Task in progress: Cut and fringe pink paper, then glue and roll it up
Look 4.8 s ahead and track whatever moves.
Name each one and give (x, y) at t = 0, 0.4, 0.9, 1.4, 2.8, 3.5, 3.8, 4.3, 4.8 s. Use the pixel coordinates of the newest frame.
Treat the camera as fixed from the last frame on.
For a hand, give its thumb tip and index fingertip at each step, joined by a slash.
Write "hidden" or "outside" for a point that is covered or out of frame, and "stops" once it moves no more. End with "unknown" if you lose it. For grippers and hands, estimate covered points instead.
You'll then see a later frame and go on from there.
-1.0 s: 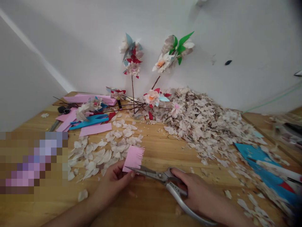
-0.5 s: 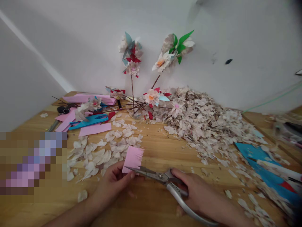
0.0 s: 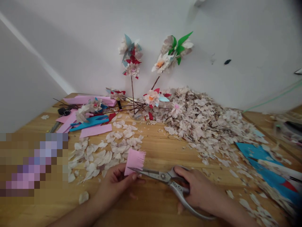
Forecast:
right hand: (174, 210)/(178, 186) (178, 214)/(176, 180) (175, 211)/(176, 184) (175, 210)/(179, 185) (174, 209)/(178, 182) (175, 208)/(179, 185) (177, 212)/(175, 177) (174, 210)/(174, 179) (175, 206)/(180, 184)

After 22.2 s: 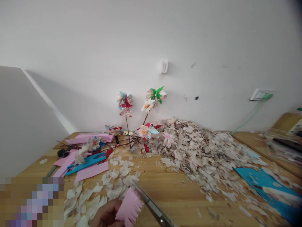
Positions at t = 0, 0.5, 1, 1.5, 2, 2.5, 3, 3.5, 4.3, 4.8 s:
fringed pink paper piece: hidden hidden (136, 201) (137, 202) (140, 207) (141, 209) (147, 195) (157, 200) outside outside
fringed pink paper piece: hidden hidden hidden hidden hidden hidden (135, 206) (93, 172) (98, 169) (98, 169)
white hot glue gun: (285, 198) (285, 198) (285, 198) (285, 198) (285, 198) (285, 198) (285, 198) (285, 198) (285, 198) outside

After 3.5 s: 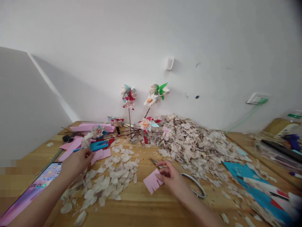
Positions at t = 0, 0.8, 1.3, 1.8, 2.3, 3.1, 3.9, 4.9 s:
fringed pink paper piece: (153, 181) (148, 202) stops
white hot glue gun: (269, 190) (269, 190) (288, 192) outside (184, 196) (159, 190) stops
left hand: (95, 152)/(92, 158) (134, 206)/(143, 204) (136, 211)/(142, 208) (137, 210)/(144, 205) (136, 226)/(149, 222) outside/(149, 209) outside/(149, 217) (131, 212)/(144, 202)
right hand: (157, 173)/(158, 166) outside/(161, 207) unknown

